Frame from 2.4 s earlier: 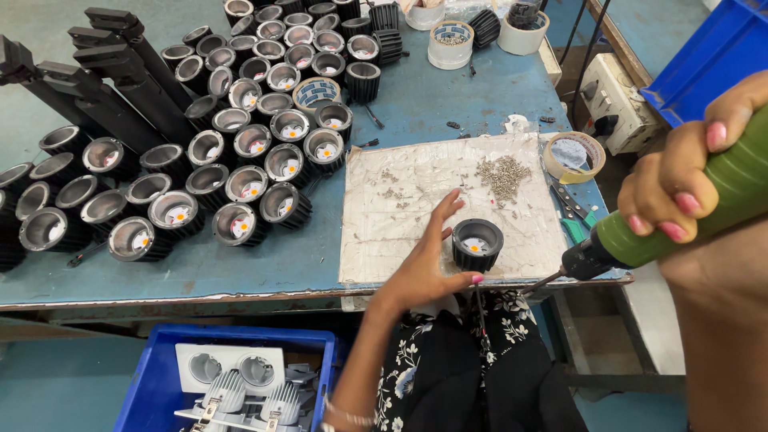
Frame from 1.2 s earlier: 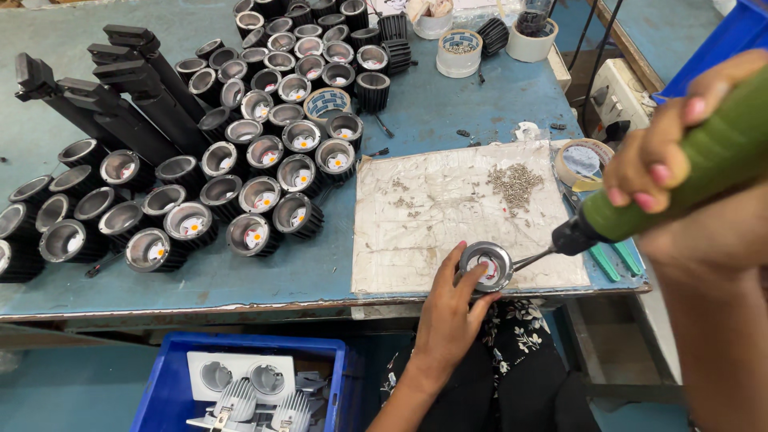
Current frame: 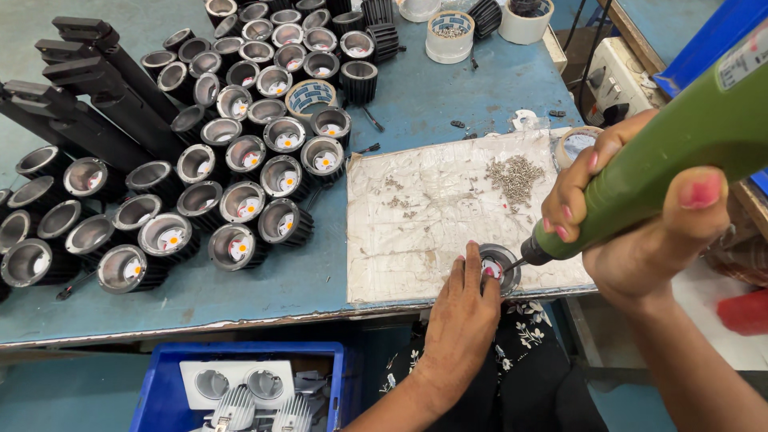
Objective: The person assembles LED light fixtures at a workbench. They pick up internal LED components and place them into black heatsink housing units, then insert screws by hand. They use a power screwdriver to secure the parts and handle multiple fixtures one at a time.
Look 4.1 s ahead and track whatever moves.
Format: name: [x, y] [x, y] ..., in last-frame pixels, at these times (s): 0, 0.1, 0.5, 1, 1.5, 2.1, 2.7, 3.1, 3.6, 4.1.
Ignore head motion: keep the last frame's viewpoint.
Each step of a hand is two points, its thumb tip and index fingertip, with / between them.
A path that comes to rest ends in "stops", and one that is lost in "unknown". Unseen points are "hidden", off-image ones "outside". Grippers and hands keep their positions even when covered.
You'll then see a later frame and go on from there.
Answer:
green power screwdriver: [666, 150] [665, 150] [660, 158] [653, 163] [644, 151] [648, 143] [661, 145] [681, 152] [638, 146] [611, 147]
left hand: [488, 295]/[482, 274] [484, 295]/[480, 275] [490, 298]/[483, 269] [492, 299]/[483, 269] [495, 303]/[485, 275] [496, 303]/[486, 275] [515, 313]/[455, 245] [509, 292]/[485, 250] [510, 290]/[487, 247] [510, 293]/[485, 243]
right hand: [713, 190]/[604, 161] [715, 196]/[598, 165] [714, 198]/[601, 163] [698, 206]/[595, 166] [641, 204]/[574, 179] [642, 201]/[571, 182] [685, 194]/[588, 176] outside/[620, 156] [653, 201]/[558, 175] [628, 214]/[531, 186]

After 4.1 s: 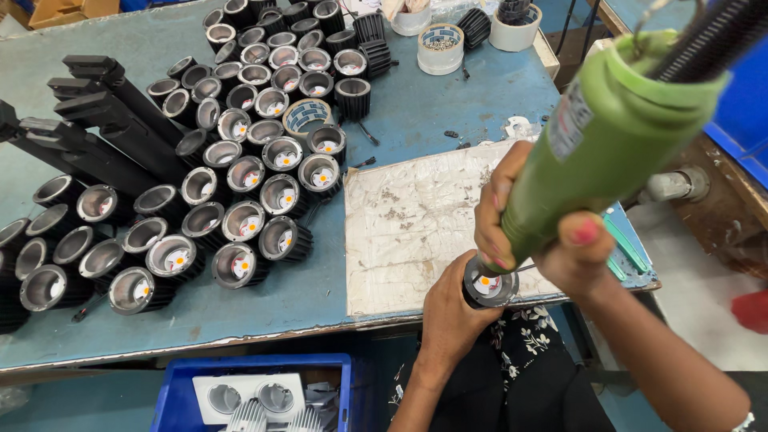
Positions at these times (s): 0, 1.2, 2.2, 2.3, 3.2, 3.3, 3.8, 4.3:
green power screwdriver: [588, 156] [661, 157] [670, 150] [674, 153] [745, 84] [746, 67] outside outside
black heatsink LED housing: [490, 282] [485, 281] [484, 282] [484, 282] [484, 285] [483, 288] [515, 319] [514, 326]
left hand: [507, 300]/[480, 251] [507, 301]/[477, 257] [508, 301]/[476, 257] [507, 302]/[477, 258] [505, 306]/[475, 260] [505, 305]/[476, 258] [528, 324]/[502, 289] [526, 335]/[501, 298]
right hand: [587, 225]/[508, 198] [640, 206]/[565, 185] [668, 190]/[588, 182] [666, 199]/[590, 185] outside/[657, 108] outside/[713, 38] [517, 315]/[513, 287] [520, 321]/[510, 292]

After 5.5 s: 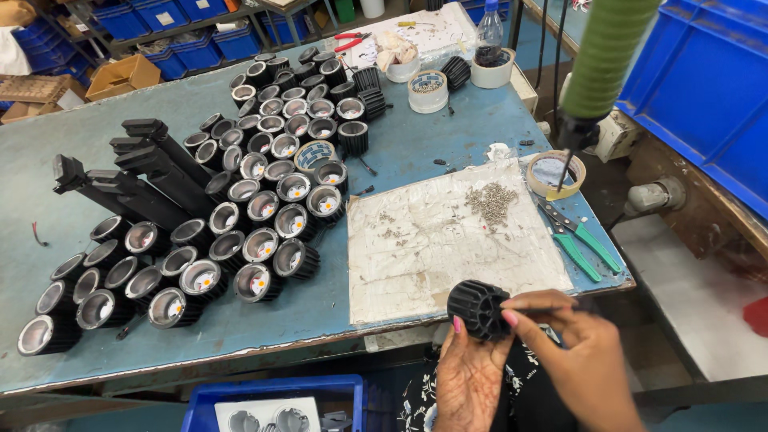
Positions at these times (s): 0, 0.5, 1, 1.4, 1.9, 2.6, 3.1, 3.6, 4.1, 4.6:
black heatsink LED housing: [479, 308] [489, 297] [522, 307] [512, 313] [504, 312] [501, 296] [498, 301] [496, 304] [483, 270] [474, 273]
left hand: [454, 322]/[476, 303] [495, 323]/[463, 284] [502, 305]/[492, 284] [491, 302]/[481, 295] [487, 298]/[467, 304] [481, 291]/[471, 269] [481, 291]/[480, 274] [479, 292]/[475, 280] [477, 306]/[454, 247] [486, 294]/[469, 253]
right hand: [512, 324]/[511, 308] [527, 316]/[531, 307] [564, 306]/[537, 283] [554, 306]/[548, 301] [545, 303]/[544, 308] [540, 287]/[535, 288] [539, 286]/[534, 293] [532, 289]/[519, 286] [494, 285]/[497, 267] [492, 295]/[489, 274]

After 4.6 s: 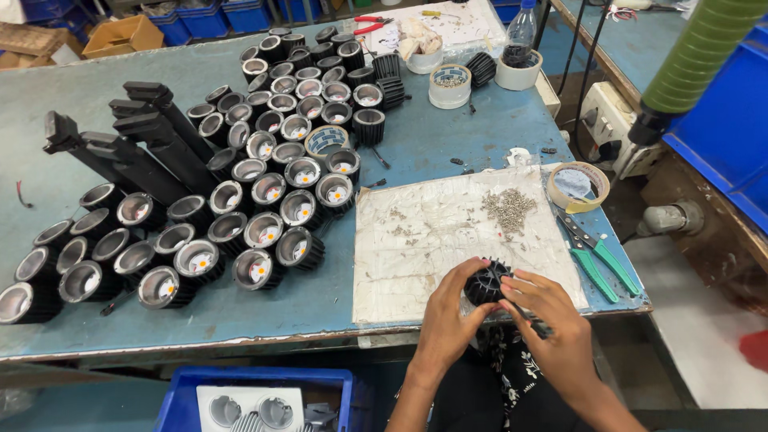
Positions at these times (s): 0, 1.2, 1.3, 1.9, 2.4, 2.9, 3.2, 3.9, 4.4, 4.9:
small black plastic clip: [456, 161] [452, 150] [452, 159] [487, 263] [486, 269] [489, 273] [489, 274] hidden hidden hidden
small silver screw: hidden hidden hidden hidden hidden hidden hidden hidden [499, 213] [572, 167]
left hand: [497, 307]/[484, 263] [491, 299]/[492, 276] [491, 300]/[488, 280] [489, 304]/[489, 289] [478, 279]/[483, 262] [482, 279]/[485, 271] stops
right hand: [505, 309]/[504, 287] [453, 155]/[459, 152] [459, 167]/[462, 162] [498, 280]/[497, 267] [498, 282]/[495, 271] [494, 282]/[496, 274] [495, 282]/[496, 277] [489, 197]/[494, 196] [503, 218]/[504, 210] [583, 164]/[579, 161]

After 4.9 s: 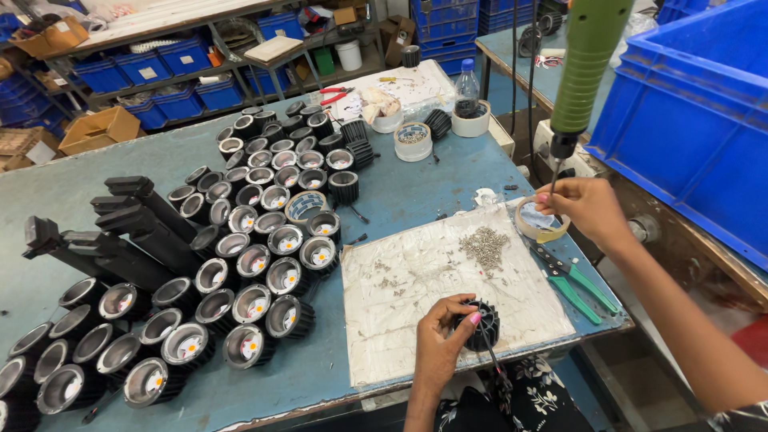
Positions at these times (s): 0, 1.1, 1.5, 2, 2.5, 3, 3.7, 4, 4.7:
green power screwdriver: [588, 62] [588, 62] [588, 62] [568, 103] [554, 153] [517, 161] [504, 163] [505, 163] [546, 154]
small silver screw: [534, 200] [489, 200] [514, 214] [541, 225] [478, 303] [462, 302] hidden hidden hidden
left hand: [476, 316]/[474, 312] [475, 315]/[473, 312] [473, 317]/[470, 312] [472, 317]/[471, 313] [474, 316]/[471, 308] [474, 314]/[472, 307] [493, 359]/[473, 317] [490, 348]/[475, 318] [487, 350]/[474, 318]
right hand: [542, 197]/[539, 194] [491, 204]/[500, 200] [514, 216]/[526, 207] [548, 75]/[548, 81] [545, 155]/[519, 169] [489, 180]/[478, 184] [478, 190]/[470, 197] [480, 187]/[472, 197] [528, 170]/[505, 182]

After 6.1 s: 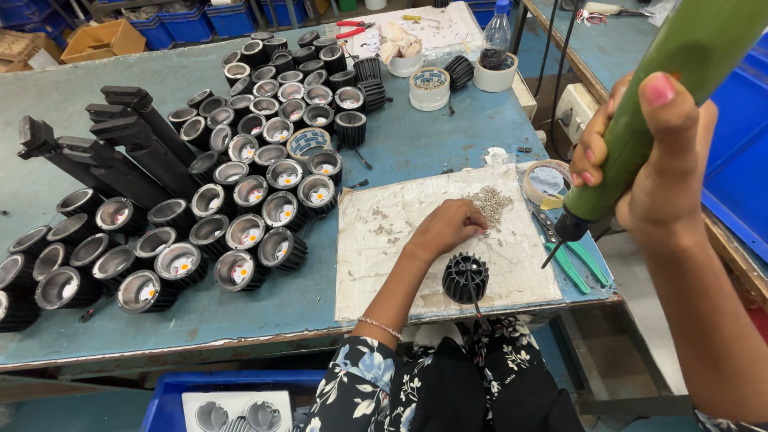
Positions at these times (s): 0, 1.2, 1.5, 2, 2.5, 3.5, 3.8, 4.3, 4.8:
green power screwdriver: [654, 102] [649, 116] [633, 109] [624, 109] [623, 113] [614, 118] [613, 120] [621, 118] [644, 120]
small silver screw: hidden [463, 227] [487, 235] [488, 245] [490, 247] [482, 256] [484, 257] [488, 255] [497, 264]
left hand: [480, 231]/[483, 226] [477, 226]/[468, 226] [479, 239]/[465, 231] [483, 250]/[470, 235] [483, 252]/[469, 235] [488, 256]/[484, 225] [487, 259]/[485, 226] [470, 259]/[462, 223] [492, 305]/[464, 227]
right hand: [664, 88]/[615, 123] [684, 98]/[631, 126] [702, 84]/[625, 104] [692, 97]/[613, 107] [686, 94]/[613, 111] [676, 103]/[606, 118] [675, 96]/[604, 118] [683, 92]/[610, 117] [679, 78]/[654, 100]

